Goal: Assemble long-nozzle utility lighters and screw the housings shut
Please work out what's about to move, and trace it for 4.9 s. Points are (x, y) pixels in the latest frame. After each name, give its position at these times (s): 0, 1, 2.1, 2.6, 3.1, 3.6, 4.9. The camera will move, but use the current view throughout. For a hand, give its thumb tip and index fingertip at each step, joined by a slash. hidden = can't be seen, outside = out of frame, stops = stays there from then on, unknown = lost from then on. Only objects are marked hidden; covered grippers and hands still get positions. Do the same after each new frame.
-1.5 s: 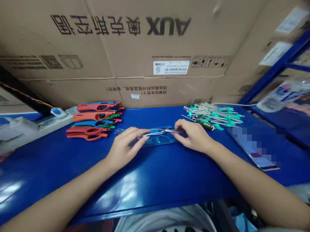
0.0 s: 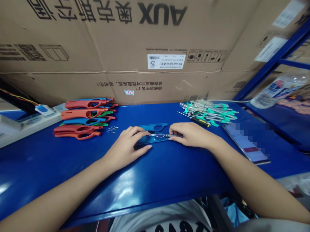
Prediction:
metal nozzle with green tip and wires: (173, 136) (172, 137) (169, 139) stops
left hand: (150, 146)/(151, 135) (144, 145)/(146, 135) (144, 145)/(149, 133) stops
right hand: (171, 139)/(174, 137) (171, 139)/(173, 139) (171, 138)/(175, 142) (169, 143)/(171, 142) (163, 140)/(162, 140) (163, 143)/(165, 142) (163, 144)/(165, 143)

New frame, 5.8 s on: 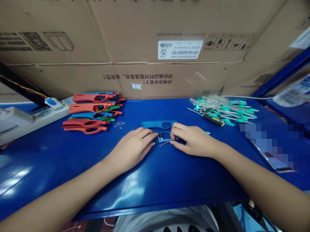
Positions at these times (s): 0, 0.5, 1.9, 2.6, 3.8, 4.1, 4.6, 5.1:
blue lighter housing half: (160, 137) (161, 137) (161, 143) (163, 143) (162, 145) (161, 144) (162, 144) (159, 141)
metal nozzle with green tip and wires: (177, 139) (177, 138) (179, 141) (186, 140) (179, 143) (178, 144) (177, 145) (175, 143)
left hand: (154, 144)/(159, 135) (150, 146)/(160, 134) (157, 148)/(164, 138) (159, 148)/(166, 141) (156, 149)/(164, 144) (153, 150)/(160, 144) (153, 151)/(163, 146) (150, 150)/(162, 147)
right hand: (173, 142)/(174, 141) (172, 142)/(174, 141) (168, 140)/(168, 139) (174, 139)/(170, 141) (167, 141)/(170, 141) (170, 148)/(172, 146) (174, 150)/(175, 149) (172, 147)/(168, 145)

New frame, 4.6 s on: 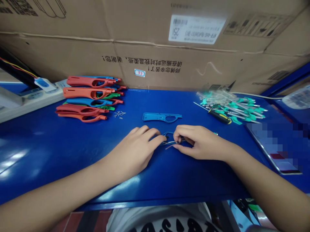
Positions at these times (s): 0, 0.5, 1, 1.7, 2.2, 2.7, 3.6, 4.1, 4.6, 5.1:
metal nozzle with green tip and wires: (182, 140) (180, 137) (179, 137) (179, 138) (179, 138) (183, 138) (182, 138) (184, 137) (187, 138) (200, 136)
right hand: (178, 146)/(179, 144) (175, 142)/(172, 140) (174, 142)/(172, 139) (174, 140)/(173, 141) (175, 138)/(174, 141) (177, 139)/(173, 142) (179, 142)/(174, 143) (178, 141)/(174, 142) (179, 140)/(173, 139) (197, 113)/(191, 112)

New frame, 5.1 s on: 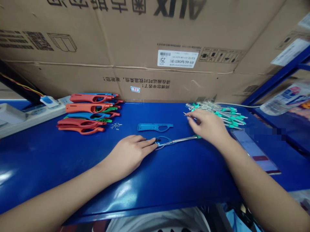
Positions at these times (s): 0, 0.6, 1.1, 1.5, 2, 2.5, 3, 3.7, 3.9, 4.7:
blue lighter housing half: (159, 142) (160, 143) (160, 143) (159, 143) (157, 143) (156, 144) (154, 148) stops
green plastic trigger: hidden (193, 113) (184, 116) (185, 132) (178, 130) (177, 130) (164, 142) (159, 146) stops
left hand: (148, 150)/(157, 146) (147, 151)/(157, 147) (150, 150)/(157, 147) (151, 149)/(157, 146) (153, 147)/(155, 141) (153, 149)/(155, 140) (153, 152)/(156, 145) (153, 154)/(155, 145) (153, 153)/(155, 146) (154, 152)/(157, 141)
right hand: (185, 122)/(180, 121) (196, 113)/(193, 108) (188, 116)/(188, 118) (183, 122)/(190, 130) (179, 129)/(181, 131) (181, 133)/(183, 135) (172, 143)/(170, 145) (165, 147)/(166, 149) (166, 146)/(165, 149) (169, 147)/(167, 149)

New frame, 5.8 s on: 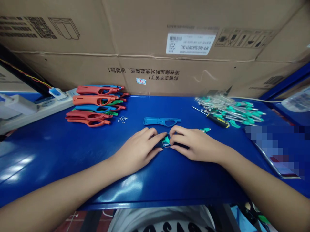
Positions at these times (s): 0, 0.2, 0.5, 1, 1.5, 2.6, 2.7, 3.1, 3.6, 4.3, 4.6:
metal nozzle with green tip and wires: (188, 137) (188, 137) (187, 138) (187, 139) (184, 139) (195, 140) stops
clear lighter fuel tank: hidden hidden hidden hidden hidden hidden hidden hidden (172, 129) (169, 155) (163, 141)
left hand: (162, 149)/(168, 135) (161, 149)/(166, 140) (161, 148)/(167, 145) (162, 148)/(166, 146) (161, 148)/(163, 141) (162, 149)/(169, 137) (161, 148)/(169, 140) (158, 147)/(167, 138) (166, 147)/(168, 131) (171, 163)/(171, 168) (167, 146)/(166, 149)
right hand: (174, 147)/(174, 148) (177, 138)/(176, 138) (179, 139)/(176, 143) (182, 146)/(178, 148) (180, 142)/(176, 142) (181, 130)/(181, 132) (204, 108)/(202, 110) (217, 109)/(217, 107) (174, 129)/(174, 128) (173, 158)/(164, 153) (173, 139)/(166, 132)

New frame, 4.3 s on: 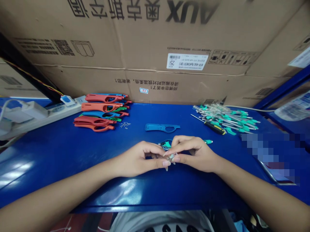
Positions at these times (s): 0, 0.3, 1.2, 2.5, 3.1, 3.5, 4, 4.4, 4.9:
clear lighter fuel tank: (169, 158) (164, 145) (159, 142) stops
left hand: (171, 165)/(171, 170) (167, 150)/(166, 153) (165, 145)/(162, 145) (165, 147)/(162, 146) (166, 147)/(163, 148) (166, 147)/(165, 147) stops
right hand: (172, 160)/(165, 156) (172, 144)/(166, 137) (170, 139)/(174, 138) (170, 142)/(170, 143) (169, 143)/(170, 144) (168, 143)/(169, 145) (167, 143)/(168, 145) (169, 143)/(171, 142) (169, 141)/(171, 142)

